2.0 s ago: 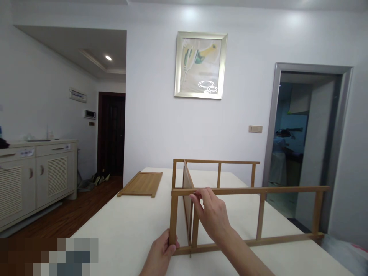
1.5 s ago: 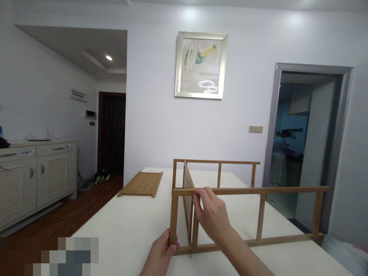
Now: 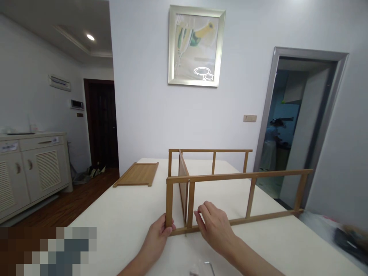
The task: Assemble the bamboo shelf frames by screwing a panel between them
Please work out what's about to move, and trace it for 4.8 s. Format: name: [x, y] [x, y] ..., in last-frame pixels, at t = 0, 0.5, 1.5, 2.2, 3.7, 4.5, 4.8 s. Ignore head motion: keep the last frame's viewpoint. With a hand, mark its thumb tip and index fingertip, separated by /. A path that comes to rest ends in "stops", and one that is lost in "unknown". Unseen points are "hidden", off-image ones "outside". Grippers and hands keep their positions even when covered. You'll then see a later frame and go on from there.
bamboo ladder-shaped side frame: [251, 198] [255, 202] [254, 202] [254, 202] [254, 202] [254, 202] [246, 206]
bamboo shelf panel: [183, 175] [183, 175] [183, 175] [183, 175] [183, 175] [183, 175] [176, 183]
metal screw: [186, 235] [186, 235] [186, 236] [186, 233] [186, 232] [184, 233] [178, 231]
left hand: [173, 227]/[174, 223] [171, 225]/[172, 222] [173, 224]/[172, 220] [173, 227]/[173, 222] [173, 226]/[174, 223] [169, 226]/[171, 220] [158, 220]/[159, 210]
right hand: [199, 210]/[199, 215] [209, 229]/[204, 231] [191, 239]/[190, 241] [190, 234]/[189, 240] [189, 231]/[188, 237] [189, 232]/[188, 224] [177, 230]/[177, 222]

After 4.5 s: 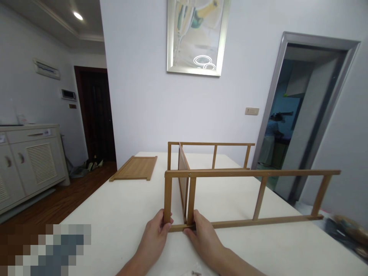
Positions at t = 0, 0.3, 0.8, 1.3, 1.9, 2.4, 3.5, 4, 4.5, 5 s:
bamboo ladder-shaped side frame: [260, 198] [251, 202] [250, 203] [249, 202] [249, 203] [253, 203] [252, 196] stops
bamboo shelf panel: [183, 179] [176, 177] [175, 166] [175, 166] [176, 174] [180, 176] stops
metal screw: [186, 230] [180, 228] [169, 225] [170, 225] [173, 224] [178, 227] [181, 227] [179, 227] [180, 225] [190, 212]
left hand: [170, 222]/[171, 217] [157, 216]/[158, 206] [162, 223]/[169, 221] [166, 225]/[166, 231] [167, 222]/[168, 220] [171, 224]/[173, 222] [176, 224]/[175, 228] [175, 225]/[176, 226] [175, 227]/[176, 235] [159, 177]/[166, 166]
right hand: [190, 228]/[189, 220] [177, 226]/[178, 218] [174, 226]/[175, 221] [182, 203]/[175, 193] [182, 215]/[177, 216] [193, 227]/[187, 227] [199, 224]/[192, 221] [200, 223]/[194, 222] stops

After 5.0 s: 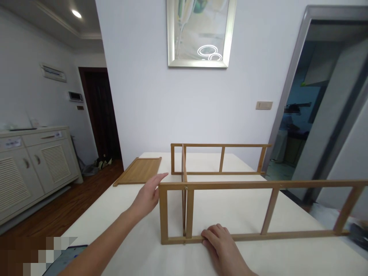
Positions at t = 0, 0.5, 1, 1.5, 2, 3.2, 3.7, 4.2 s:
bamboo ladder-shaped side frame: [270, 212] [277, 207] [284, 195] [282, 196] [282, 196] [282, 189] stops
bamboo shelf panel: [184, 180] [193, 181] [210, 187] [211, 183] [210, 181] stops
metal screw: [185, 244] [185, 244] [185, 244] [232, 238] [228, 234] [229, 230] stops
left hand: [161, 186]/[168, 174] [193, 172]/[196, 167] [216, 178]/[215, 171] [217, 181]/[219, 168] [215, 178]/[218, 168] stops
right hand: [206, 238]/[201, 239] [218, 235]/[211, 237] [244, 237]/[236, 235] [238, 261]/[236, 259] [238, 266]/[234, 265] [236, 254]/[233, 257] stops

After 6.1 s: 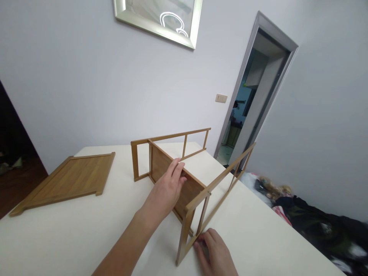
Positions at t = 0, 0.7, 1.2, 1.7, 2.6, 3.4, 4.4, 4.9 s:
left hand: [183, 176]/[186, 163] [183, 176]/[187, 163] [183, 177]/[186, 163] [183, 176]/[187, 163] [183, 176]/[186, 161] [201, 216]/[198, 213] [199, 214]/[195, 215] [197, 218]/[188, 225]

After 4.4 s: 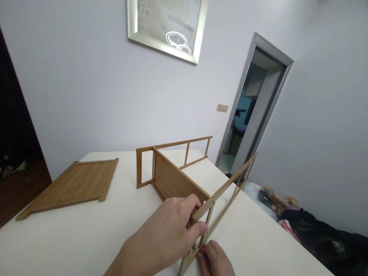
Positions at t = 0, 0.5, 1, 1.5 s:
bamboo ladder-shaped side frame: [237, 185] [237, 185] [240, 187] [247, 190]
left hand: [203, 222]/[199, 224] [200, 226]/[192, 233] [198, 222]/[190, 235] [202, 232]/[196, 235]

